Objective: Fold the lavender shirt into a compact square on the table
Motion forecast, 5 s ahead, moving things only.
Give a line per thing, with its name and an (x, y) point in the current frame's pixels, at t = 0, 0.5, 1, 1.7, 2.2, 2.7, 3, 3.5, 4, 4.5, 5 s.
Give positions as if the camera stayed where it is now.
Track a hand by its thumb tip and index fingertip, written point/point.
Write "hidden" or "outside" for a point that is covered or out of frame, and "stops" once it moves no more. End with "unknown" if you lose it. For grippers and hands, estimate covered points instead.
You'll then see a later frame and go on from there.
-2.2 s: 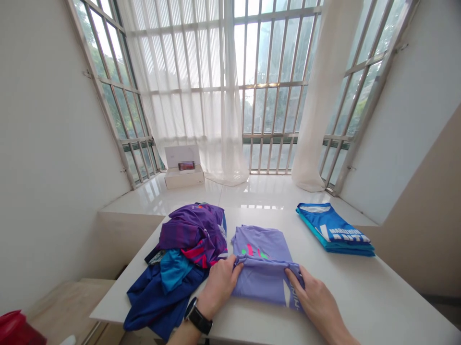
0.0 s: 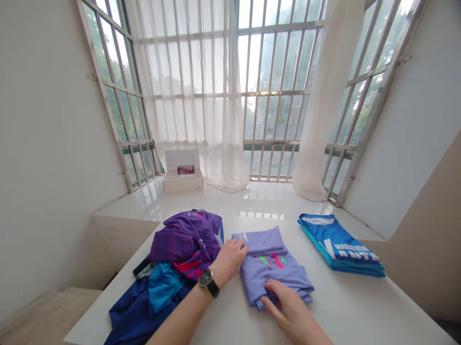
lavender shirt: (272, 266) (261, 260) (258, 260) (260, 256) (261, 257) (257, 259) stops
left hand: (242, 255)/(248, 254) (255, 266)/(251, 263) (257, 293)/(256, 279) (239, 285)/(253, 272) (243, 267)/(244, 273) (244, 279)/(247, 276) (243, 269)/(245, 271) (245, 270)/(247, 272) (242, 282)/(245, 279) (244, 282)/(250, 279) (235, 286)/(246, 281)
right hand: (264, 296)/(262, 294) (267, 256)/(269, 267) (268, 257)/(269, 265) (286, 242)/(282, 250) (289, 241)/(284, 250) (262, 268)/(261, 270) (251, 295)/(246, 286) (250, 276)/(252, 285) (262, 277)/(260, 273) (271, 275)/(266, 278) (270, 281)/(268, 281)

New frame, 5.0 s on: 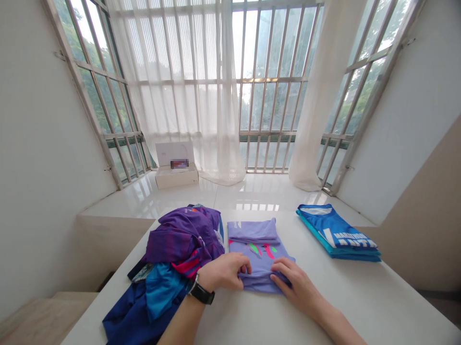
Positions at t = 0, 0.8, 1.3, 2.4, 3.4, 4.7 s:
lavender shirt: (259, 253) (257, 253) (256, 254) (258, 265) (262, 275) (260, 269)
left hand: (237, 282)/(249, 276) (259, 275)/(264, 274) (261, 277)/(265, 276) (255, 299)/(256, 292) (266, 305)/(263, 284) (282, 291)/(284, 286)
right hand: (273, 274)/(271, 275) (277, 274)/(271, 275) (276, 274)/(271, 274) (283, 297)/(275, 290) (294, 281)/(288, 276) (286, 291)/(289, 297)

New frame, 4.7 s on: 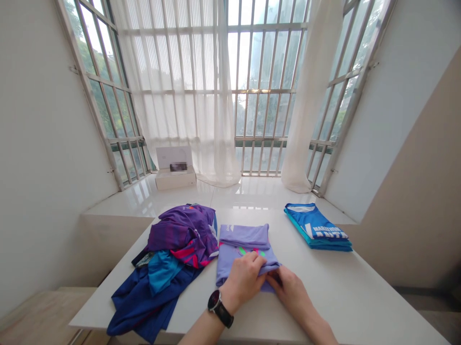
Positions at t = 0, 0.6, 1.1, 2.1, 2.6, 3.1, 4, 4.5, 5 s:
lavender shirt: (247, 256) (248, 258) (255, 289) (253, 272) (252, 249) (255, 254) stops
left hand: (264, 273)/(266, 268) (255, 300)/(260, 280) outside/(245, 308) (235, 271)/(230, 277) (235, 248)/(236, 245) (232, 252)/(225, 250) (236, 257)/(235, 235) (239, 260)/(243, 239) (240, 260)/(240, 238)
right hand: (268, 274)/(271, 279) (277, 301)/(268, 289) outside/(270, 318) (273, 281)/(267, 271) (271, 253)/(267, 253) (275, 259)/(274, 257) (265, 238)/(270, 233) (262, 241)/(261, 237) (265, 240)/(263, 236)

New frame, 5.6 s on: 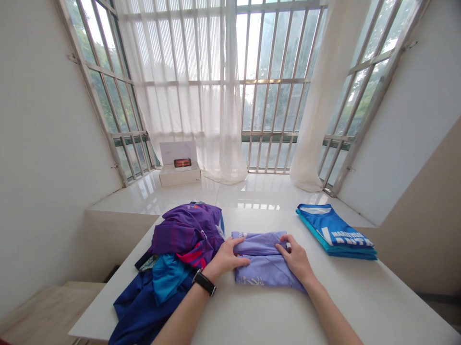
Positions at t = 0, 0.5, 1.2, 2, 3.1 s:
left hand: (250, 264)/(245, 239) (245, 261)/(238, 245) (245, 260)/(240, 251) (242, 249)/(242, 252) (264, 258)/(263, 240)
right hand: (277, 244)/(279, 243) (279, 242)/(285, 248) (277, 258)/(284, 264) (278, 250)/(285, 259) (278, 251)/(287, 256)

